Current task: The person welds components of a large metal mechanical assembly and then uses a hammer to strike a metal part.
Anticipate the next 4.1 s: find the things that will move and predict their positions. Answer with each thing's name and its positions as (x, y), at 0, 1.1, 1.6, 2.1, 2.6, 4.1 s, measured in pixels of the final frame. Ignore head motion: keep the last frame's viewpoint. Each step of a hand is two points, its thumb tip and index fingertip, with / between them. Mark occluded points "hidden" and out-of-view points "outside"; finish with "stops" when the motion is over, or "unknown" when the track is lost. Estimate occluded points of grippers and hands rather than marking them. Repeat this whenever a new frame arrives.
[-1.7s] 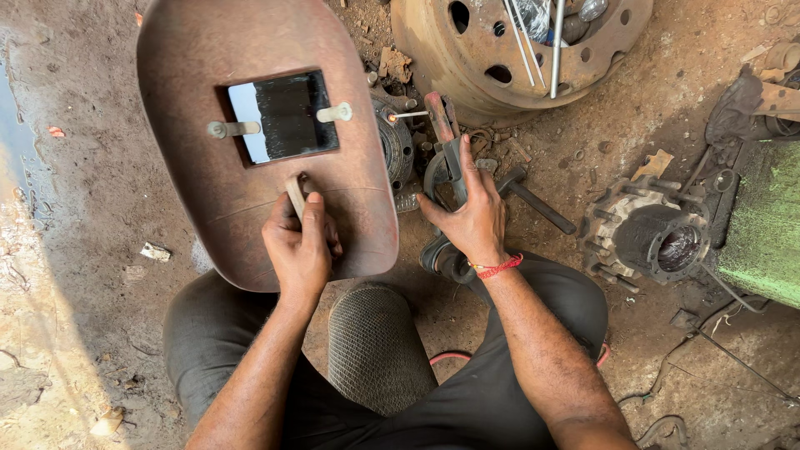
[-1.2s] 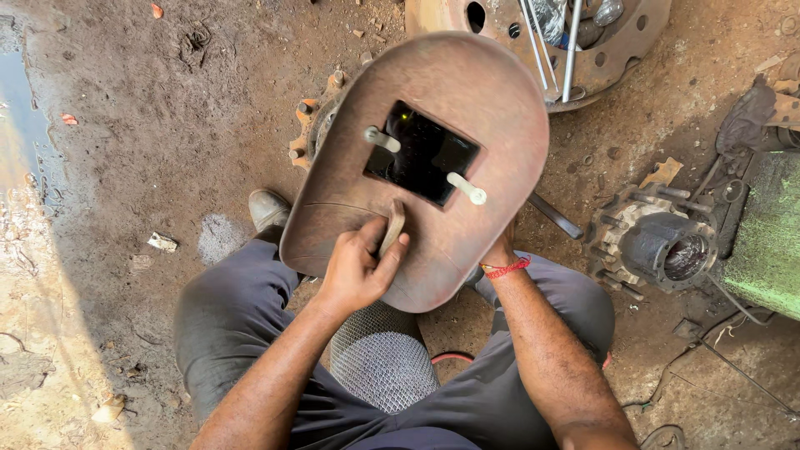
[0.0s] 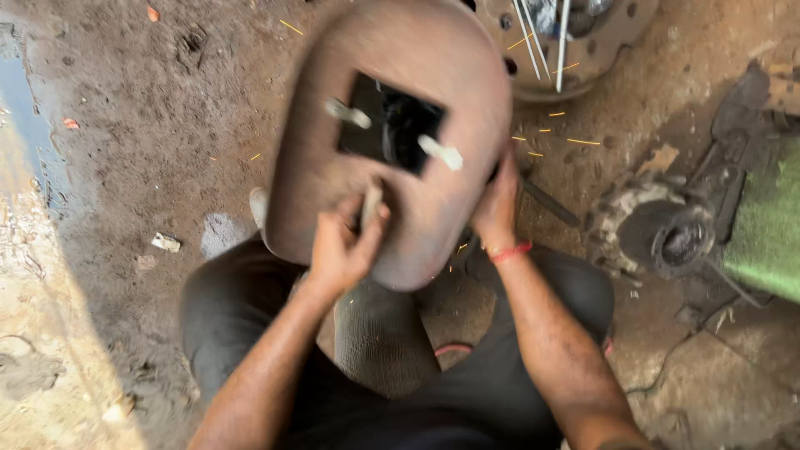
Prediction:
brown handheld welding shield: (390, 144) (369, 292) (430, 242) (407, 250) (411, 276) (406, 256)
electrode holder with welding rod: hidden (633, 215) (683, 180) (592, 178) (657, 205) (506, 222)
left hand: (380, 203)/(376, 204) (384, 290)/(387, 303) (436, 251)/(442, 257) (421, 276)/(419, 255) (430, 277)/(428, 288) (448, 271)/(423, 240)
right hand: (456, 166)/(494, 129) (609, 210)/(632, 189) (704, 172)/(693, 170) (586, 174)/(577, 148) (643, 206)/(669, 178) (464, 255)/(508, 210)

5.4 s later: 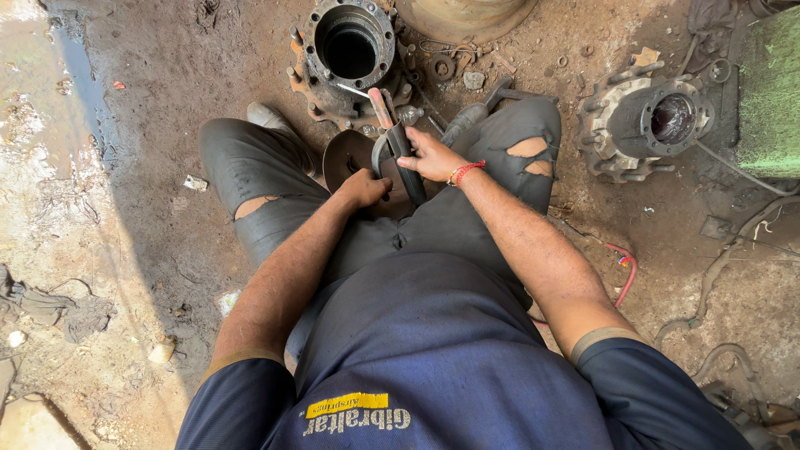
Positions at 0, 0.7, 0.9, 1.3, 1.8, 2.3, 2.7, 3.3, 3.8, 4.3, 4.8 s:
brown handheld welding shield: (362, 171) (362, 172) (363, 171) (364, 170) (368, 167) (361, 174) (365, 167) (371, 184) (379, 197) (381, 173) (378, 169)
electrode holder with welding rod: (396, 140) (397, 142) (398, 143) (399, 144) (400, 144) (396, 150) (403, 151) (397, 180) (416, 210) (412, 167) (409, 141)
metal hammer: (520, 95) (520, 95) (520, 95) (520, 95) (520, 95) (520, 95) (520, 95) (520, 95) (519, 131) (508, 67) outside
left hand: (389, 183)/(382, 195) (389, 184)/(381, 194) (389, 185)/(382, 195) (390, 187)/(382, 197) (393, 190)/(383, 196) (387, 191)/(376, 193) (391, 189)/(380, 190) (394, 206)/(380, 215) (411, 220)/(397, 222) (411, 188)/(399, 199) (415, 166)/(404, 184)
right hand: (398, 162)/(393, 134) (400, 163)/(395, 137) (402, 164)/(394, 139) (404, 134)/(401, 136) (403, 126)/(408, 153) (418, 128)/(417, 130) (417, 152)/(419, 153) (472, 81)/(468, 77) (525, 143)/(532, 149) (535, 83)/(537, 71) outside

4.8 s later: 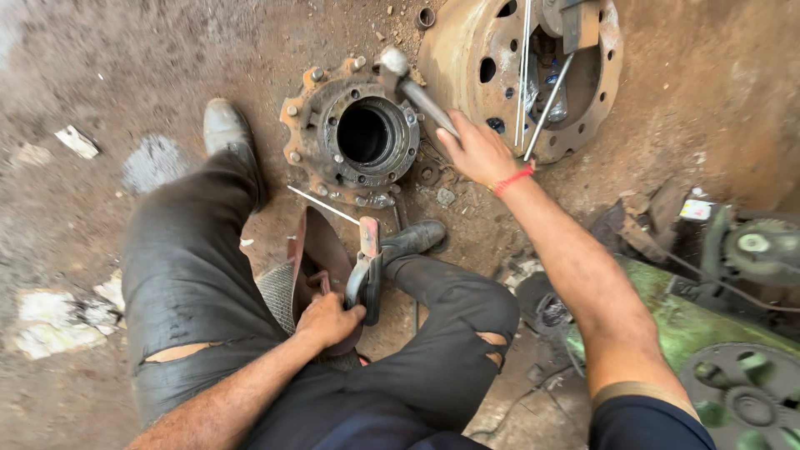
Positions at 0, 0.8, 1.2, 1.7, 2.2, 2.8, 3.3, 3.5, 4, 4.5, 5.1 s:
metal hammer: (421, 99) (442, 105) (464, 141) (438, 158) (416, 153) (650, 190) (499, 114) (641, 213) (566, 138) (497, 101) (601, 147)
right hand: (443, 135)/(451, 121) (453, 132)/(464, 129) (449, 152)/(446, 166) (429, 171)/(432, 178) (394, 183)/(399, 181) (557, 196)/(536, 203) (464, 158)/(464, 165) (534, 189)/(537, 185) (503, 160)/(506, 161) (463, 150)/(467, 158) (523, 157)/(527, 158)

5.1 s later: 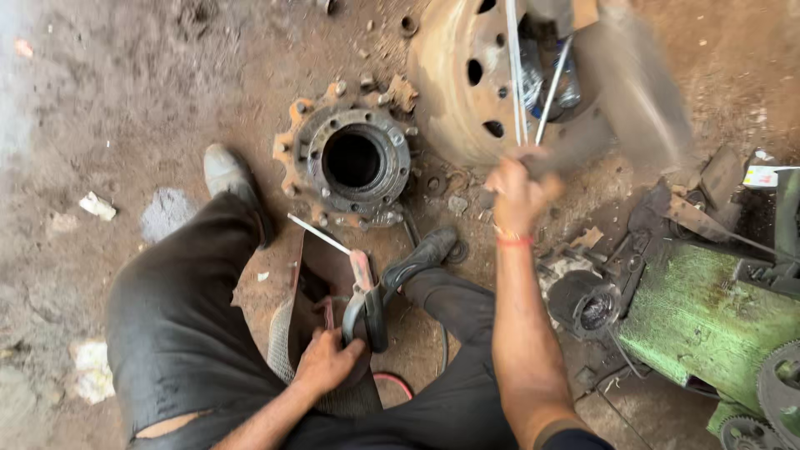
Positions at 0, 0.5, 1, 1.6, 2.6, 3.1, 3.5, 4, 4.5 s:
brown handheld welding shield: (328, 300) (325, 315) (323, 311) (321, 315) (332, 329) (252, 189) (233, 159) (284, 180) (398, 205)
electrode holder with welding rod: (368, 296) (364, 308) (362, 304) (362, 301) (461, 279) (484, 223) (461, 208) (446, 212) hidden
metal hammer: (594, 135) (509, 122) (499, 118) (462, 163) (502, 262) stops
left hand: (359, 345)/(341, 334) (358, 344)/(343, 340) (356, 346)/(343, 341) (355, 345)/(338, 338) (356, 358)/(350, 339) (283, 231)/(297, 238) (280, 218)/(279, 227) (306, 233)/(317, 255) (381, 268)/(368, 281)
right hand: (508, 158)/(512, 159) (462, 166)/(482, 183) (457, 162)/(459, 160) (448, 207)/(448, 202) (424, 312)/(487, 265) (440, 266)/(510, 217) (419, 252)/(478, 209) (412, 252)/(466, 209) (414, 251)/(448, 219)

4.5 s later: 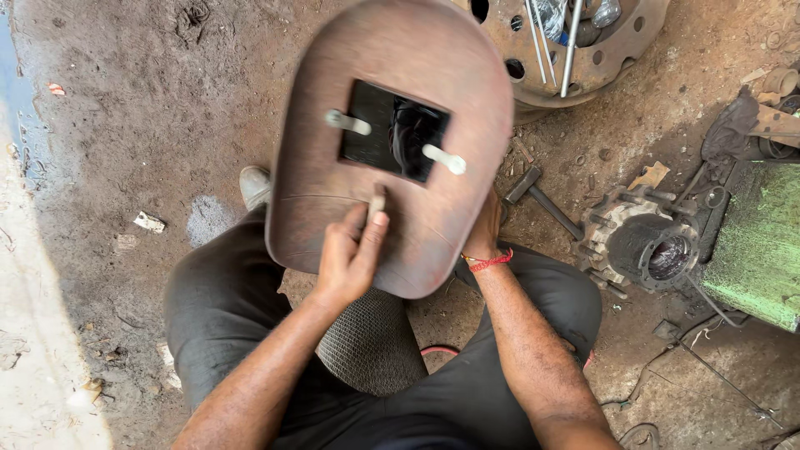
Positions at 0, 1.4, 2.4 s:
brown handheld welding shield: (392, 146) (306, 131) (289, 135)
left hand: (383, 215)/(376, 232) (336, 194)/(345, 203) (322, 188)/(331, 207)
right hand: (436, 204)/(466, 162) (428, 198)/(482, 138) (428, 194)/(483, 137)

